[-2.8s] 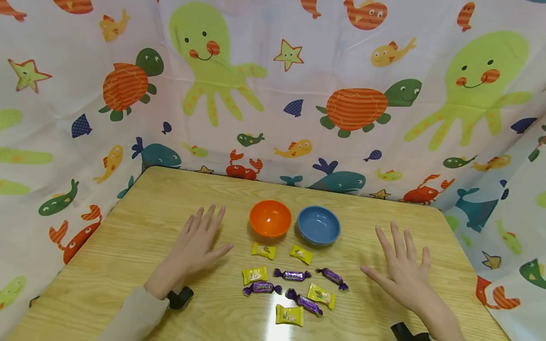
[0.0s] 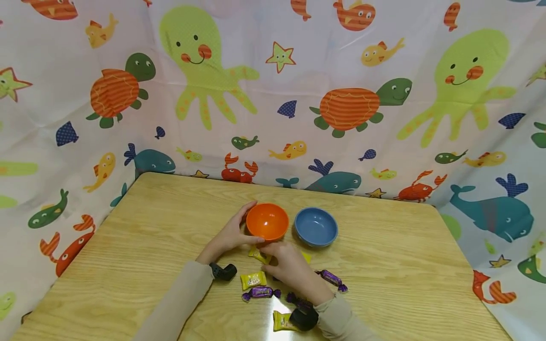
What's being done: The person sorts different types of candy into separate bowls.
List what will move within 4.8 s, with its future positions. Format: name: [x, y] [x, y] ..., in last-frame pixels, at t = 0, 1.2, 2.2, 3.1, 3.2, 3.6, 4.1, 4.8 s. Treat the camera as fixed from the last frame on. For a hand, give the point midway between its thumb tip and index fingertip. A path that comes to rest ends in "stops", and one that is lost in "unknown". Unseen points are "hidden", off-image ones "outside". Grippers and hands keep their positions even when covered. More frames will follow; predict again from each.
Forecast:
yellow wrapped candy: [258, 256] [262, 258] [260, 221] [259, 225] stops
right hand: [262, 259] [267, 258] [266, 222] [267, 221] [271, 220] [291, 238] [299, 255] [300, 260]

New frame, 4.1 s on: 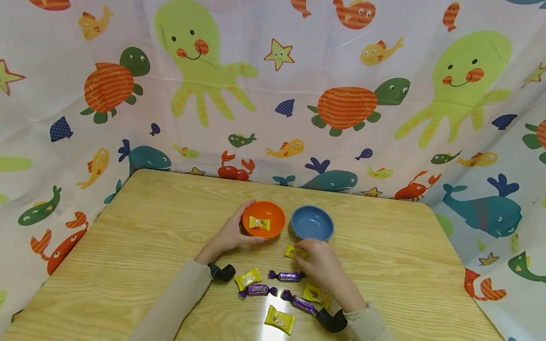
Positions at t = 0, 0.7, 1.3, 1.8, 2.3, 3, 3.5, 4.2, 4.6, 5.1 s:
yellow wrapped candy: [293, 253] [295, 256] [293, 245] [269, 221] [256, 223] [258, 220] [262, 219] stops
right hand: [296, 252] [298, 257] [295, 246] [274, 222] [262, 230] [262, 225] [256, 239] [246, 277] [248, 277] [251, 276]

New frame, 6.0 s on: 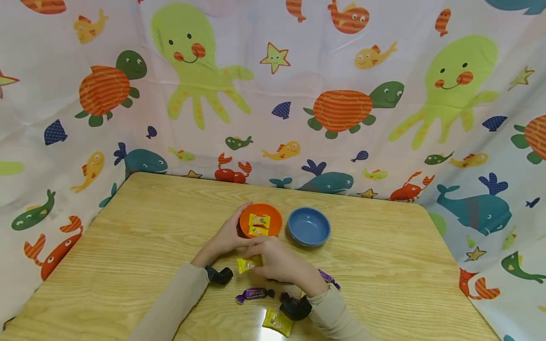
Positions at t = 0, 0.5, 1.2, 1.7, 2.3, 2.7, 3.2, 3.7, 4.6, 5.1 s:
yellow wrapped candy: [248, 263] [258, 224] stops
yellow wrapped candy: [309, 296] [309, 296] [309, 296] [309, 296] [309, 296] [309, 296] [314, 297] [314, 296] [309, 269] [283, 230]
right hand: [249, 264] [259, 226] [260, 224] [261, 224] [283, 226] [311, 250] [314, 294] [317, 296] [312, 269] [287, 230]

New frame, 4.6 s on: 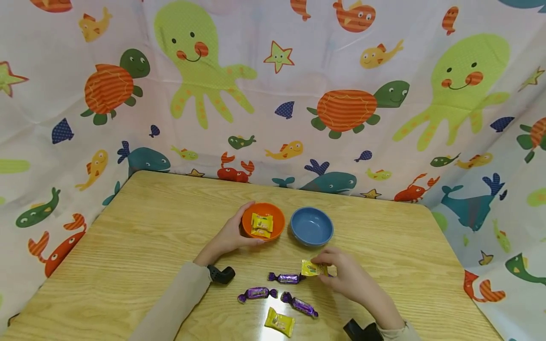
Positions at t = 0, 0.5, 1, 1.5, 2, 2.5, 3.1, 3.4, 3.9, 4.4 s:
yellow wrapped candy: [312, 269] [287, 229] [259, 224] [257, 223] [259, 222] stops
yellow wrapped candy: [279, 322] [279, 322] [279, 322] [279, 322] [279, 322] [279, 322] [279, 322] [278, 320] [277, 319] [273, 305]
right hand: [315, 269] [290, 230] [266, 230] [264, 230] [264, 228] [276, 245] [281, 300] [279, 320] [279, 319] [275, 307]

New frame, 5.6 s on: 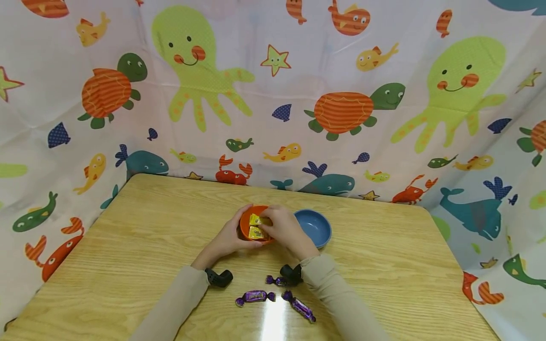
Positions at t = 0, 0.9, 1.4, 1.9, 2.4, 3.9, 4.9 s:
purple twist-wrapped candy: [255, 296] [255, 296] [255, 296] [255, 296] [253, 297] [262, 334] [306, 234]
left hand: [259, 222] [258, 222] [258, 221] [256, 210] [275, 205] [310, 226] [301, 225]
right hand: [262, 221] [260, 222] [267, 225] [269, 255] [260, 286] [261, 333] [304, 235]

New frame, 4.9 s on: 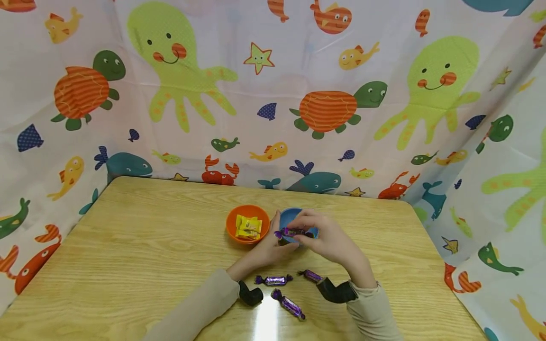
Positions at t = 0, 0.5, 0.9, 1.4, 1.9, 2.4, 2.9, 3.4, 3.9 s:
purple twist-wrapped candy: [293, 233] [297, 222] [297, 226] stops
purple twist-wrapped candy: [312, 277] [312, 277] [312, 277] [312, 277] [312, 277] [312, 277] [312, 279] [315, 270] [315, 237]
right hand: [291, 234] [297, 220] [296, 225] [298, 224] [312, 229] [316, 265] [314, 276] [318, 270] [319, 237]

